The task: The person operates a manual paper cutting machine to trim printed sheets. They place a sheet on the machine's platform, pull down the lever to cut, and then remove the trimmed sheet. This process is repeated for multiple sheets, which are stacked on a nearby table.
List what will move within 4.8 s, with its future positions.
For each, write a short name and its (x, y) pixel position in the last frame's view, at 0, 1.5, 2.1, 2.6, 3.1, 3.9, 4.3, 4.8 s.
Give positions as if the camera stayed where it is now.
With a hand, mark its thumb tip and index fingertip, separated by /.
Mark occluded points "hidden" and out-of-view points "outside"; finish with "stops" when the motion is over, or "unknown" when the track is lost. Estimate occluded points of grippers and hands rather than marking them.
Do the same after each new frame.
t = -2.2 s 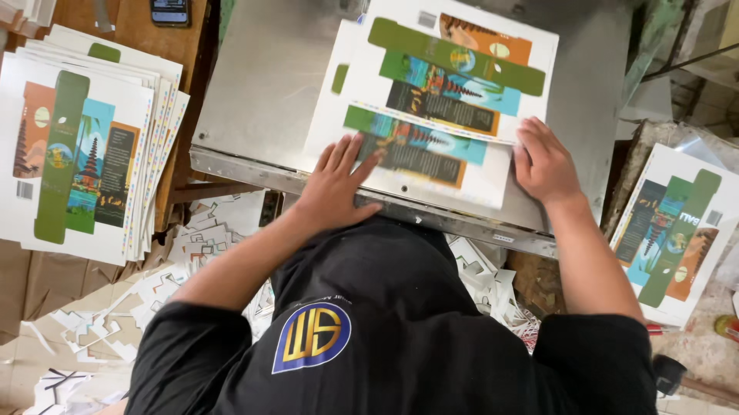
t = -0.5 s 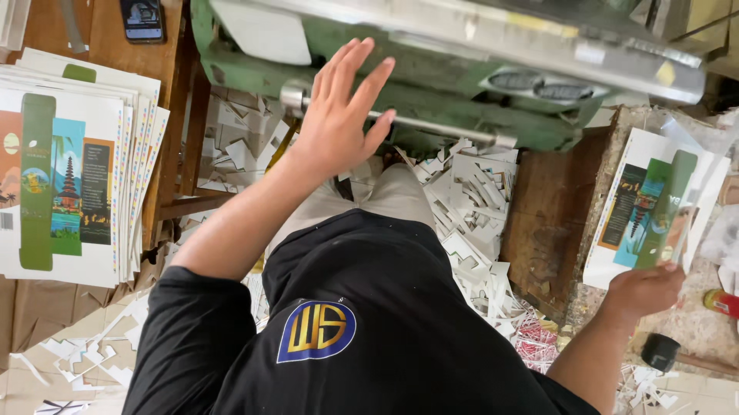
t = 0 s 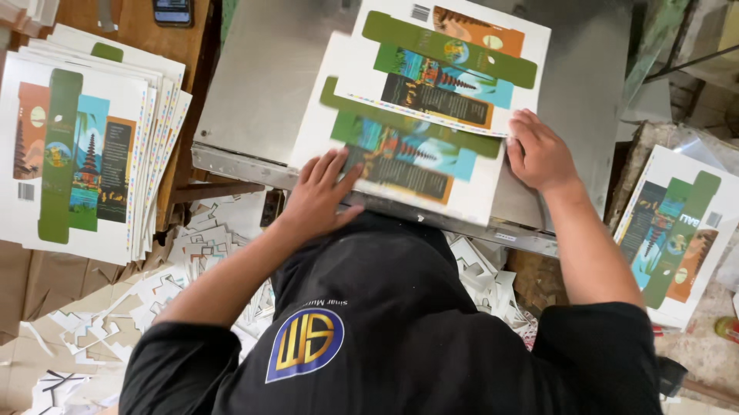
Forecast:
printed carton sheet: (404, 136) (68, 156) (68, 156) (68, 156) hidden hidden hidden hidden
printed carton sheet: (448, 63) hidden (408, 130) (93, 101) (68, 159) (68, 159) (68, 159) hidden
printed carton sheet: (677, 236) (699, 225) (455, 68) hidden hidden (446, 7) (392, 136) (71, 115)
printed carton sheet: hidden (668, 236) (668, 236) (668, 236) (668, 236) (689, 135) (436, 53) hidden
left hand: (364, 215)/(363, 173) (369, 123)/(353, 71) (376, 219)/(382, 162) (96, 187)/(92, 166) (210, 181)/(166, 162) (430, 83)/(426, 43) (355, 207)/(358, 178) (105, 214)/(85, 176)
right hand: (507, 141)/(509, 126) (665, 291)/(651, 300) (522, 152)/(525, 139) (594, 64)/(624, 32) (591, 271)/(601, 298) (672, 254)/(684, 239) (495, 134)/(498, 121) (603, 119)/(632, 94)

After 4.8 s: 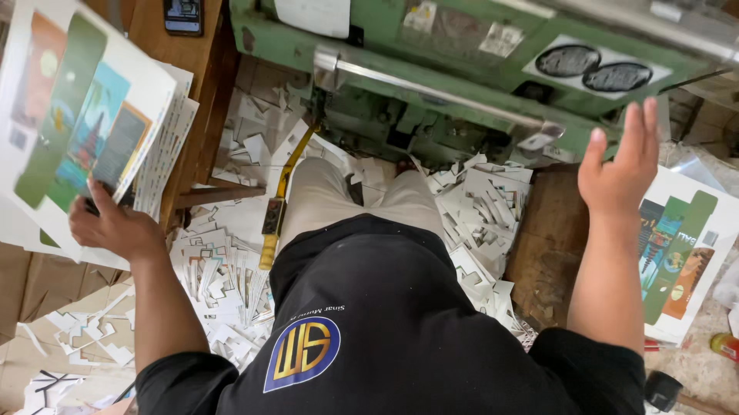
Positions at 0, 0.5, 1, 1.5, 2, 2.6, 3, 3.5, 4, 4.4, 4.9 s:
printed carton sheet: (78, 121) (79, 164) (79, 164) (79, 164) (79, 164) hidden hidden hidden hidden hidden hidden
printed carton sheet: hidden hidden hidden (404, 112) (159, 102) (81, 162) (81, 162) (81, 162) (81, 162) hidden hidden
printed carton sheet: (681, 254) (681, 254) (704, 247) (476, 95) (519, 19) (474, 33) (445, 42) (411, 52) (290, 133) (75, 162) (72, 164)
printed carton sheet: hidden hidden (665, 260) (665, 260) (665, 260) (665, 260) (685, 264) (549, 111) (451, 35) (454, 32) (456, 29)
left hand: (108, 218)/(89, 181) (241, 171)/(199, 142) (402, 146)/(403, 101) (403, 196)/(402, 139) (173, 191)/(139, 165) (216, 177)/(176, 155) (362, 144)/(355, 102) (425, 134)/(416, 83) (222, 201)/(242, 172) (131, 208)/(110, 195) (277, 165)/(256, 131)
right hand: (604, 137)/(634, 114) (588, 289)/(600, 306) (666, 311)/(653, 319) (543, 184)/(545, 170) (563, 84)/(585, 52) (589, 291)/(601, 310) (627, 300)/(618, 297) (598, 221)/(603, 198) (529, 111)/(546, 81) (603, 188)/(634, 177) (597, 287)/(606, 292)

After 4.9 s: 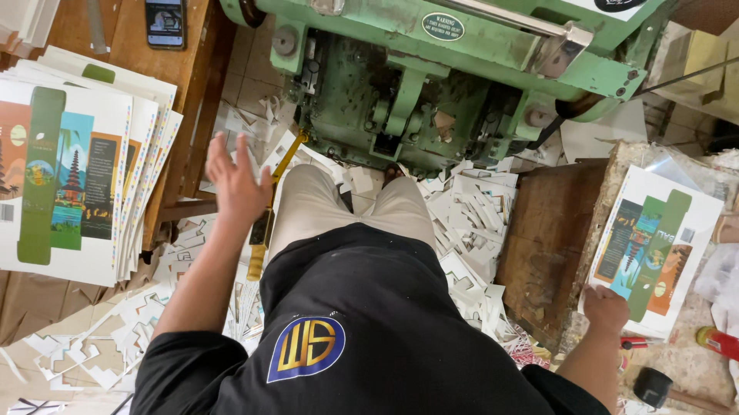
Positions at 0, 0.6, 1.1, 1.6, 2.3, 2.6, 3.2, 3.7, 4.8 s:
printed carton sheet: (437, 34) (440, 30) (361, 164) (62, 150) (49, 177) (49, 177) (49, 177) hidden hidden
printed carton sheet: (650, 248) (690, 184) (427, 68) hidden hidden hidden (367, 161) (63, 139) (72, 165)
printed carton sheet: hidden (647, 242) (647, 242) (647, 242) (649, 247) (702, 215) (420, 70) hidden (474, 16)
printed carton sheet: hidden hidden hidden hidden hidden (646, 244) (646, 244) (646, 244) (702, 200)
left hand: (265, 173)/(243, 139) (408, 117)/(401, 78) (300, 222)/(312, 204) (104, 235)/(81, 207) (283, 142)/(269, 107) (395, 125)/(396, 92) (321, 214)/(331, 199) (104, 227)/(85, 193) (408, 125)/(408, 90)
right hand: (587, 286)/(595, 290) (658, 285)/(668, 270) (485, 143)/(492, 117) (557, 134)/(587, 110) (602, 296)/(601, 298) (677, 296)/(656, 305) (485, 146)/(485, 131) (526, 159)/(547, 137) (680, 292)/(673, 288)

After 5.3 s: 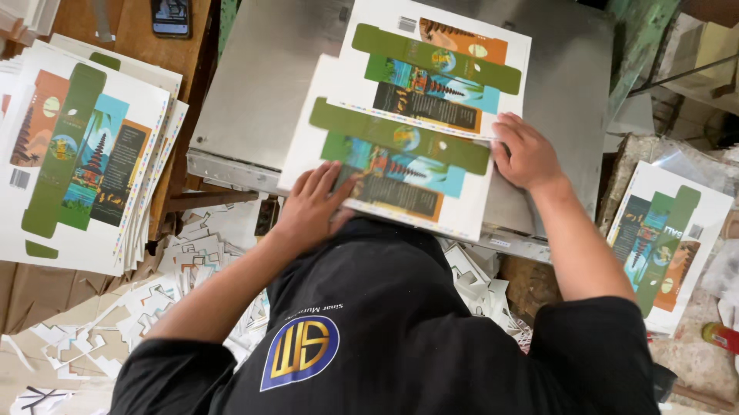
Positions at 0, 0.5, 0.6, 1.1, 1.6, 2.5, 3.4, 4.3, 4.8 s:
printed carton sheet: (390, 150) (72, 118) (74, 153) (102, 159) (102, 159) (102, 159) hidden hidden hidden
printed carton sheet: (436, 69) hidden hidden hidden hidden (181, 81) (78, 166) (78, 166) hidden
printed carton sheet: (663, 244) (663, 244) (663, 244) (663, 244) (726, 222) hidden hidden (389, 148) (80, 122)
printed carton sheet: hidden hidden hidden hidden (666, 241) (666, 241) (665, 247) (438, 63) hidden
left hand: (355, 218)/(358, 185) (83, 219)/(71, 190) (117, 220)/(95, 207) (245, 162)/(209, 133) (433, 136)/(437, 99) (144, 170)/(145, 153) (305, 157)/(288, 121) (344, 209)/(357, 191) (93, 219)/(77, 181)
right hand: (491, 145)/(493, 130) (550, 135)/(572, 108) (570, 176)/(595, 164) (590, 289)/(598, 300) (693, 306)/(671, 312) (559, 82)/(583, 50) (608, 295)/(604, 296) (492, 142)/(495, 128) (578, 123)/(606, 98)

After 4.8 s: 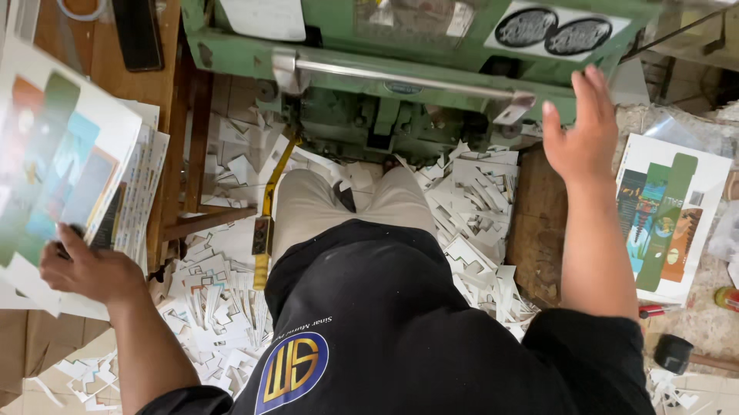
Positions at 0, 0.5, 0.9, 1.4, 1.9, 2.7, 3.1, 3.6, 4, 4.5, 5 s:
printed carton sheet: (52, 173) (51, 218) (51, 218) (51, 218) (51, 218) hidden hidden hidden hidden hidden hidden
printed carton sheet: hidden hidden hidden (353, 64) (254, 140) (50, 211) (50, 211) (50, 211) (50, 211) hidden hidden
printed carton sheet: (667, 219) (667, 219) (660, 223) (489, 96) (409, 23) hidden hidden (362, 112) (238, 141) (51, 211) (56, 207)
printed carton sheet: hidden hidden hidden (656, 220) (656, 220) (656, 220) (667, 210) (424, 85) (408, 29) hidden hidden
printed carton sheet: hidden hidden hidden hidden hidden hidden (636, 226) (636, 226) (636, 226) (636, 226) (661, 223)
left hand: (82, 263)/(61, 229) (210, 195)/(174, 172) (338, 159)/(322, 123) (386, 151)/(371, 101) (185, 235)/(200, 199) (211, 190)/(164, 172) (354, 156)/(336, 116) (381, 196)/(372, 140) (184, 223)/(198, 195) (145, 237)/(99, 240) (296, 156)/(271, 122)
right hand: (553, 108)/(577, 80) (592, 264)/(596, 275) (608, 267)/(604, 272) (564, 203)/(565, 180) (492, 75)/(508, 43) (594, 267)/(596, 271) (649, 276)/(645, 279) (505, 162)/(505, 150) (491, 91)/(505, 56) (602, 226)/(617, 245) (598, 271)/(600, 276)

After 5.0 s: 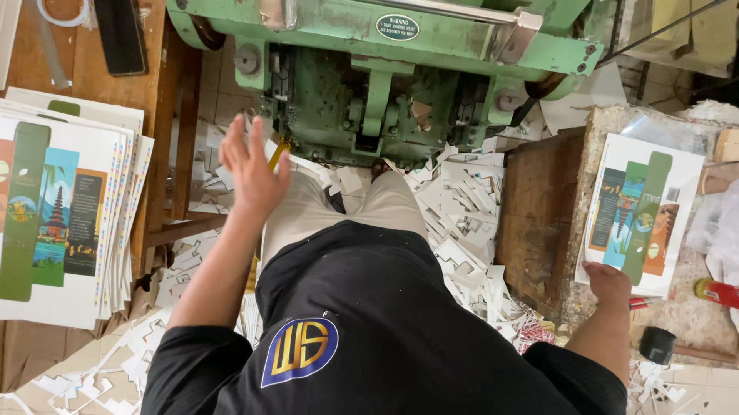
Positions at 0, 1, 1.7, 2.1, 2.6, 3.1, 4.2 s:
printed carton sheet: hidden (329, 161) (27, 218) stops
printed carton sheet: (639, 213) (379, 53) hidden hidden (339, 41) (339, 41) (247, 152)
printed carton sheet: hidden (639, 209) (639, 209) (639, 209) (633, 216) (659, 199) (383, 49)
left hand: (285, 158)/(259, 124) (297, 227)/(310, 206) (115, 241)/(74, 250) (215, 175)/(172, 146) (305, 125)/(293, 93) (313, 226)/(293, 201) (195, 225)/(212, 183)
right hand: (584, 267)/(586, 272) (467, 122)/(463, 105) (596, 239)/(613, 263) (588, 265)/(591, 269) (593, 269)/(585, 273) (641, 263)/(627, 274) (466, 109)/(462, 93)

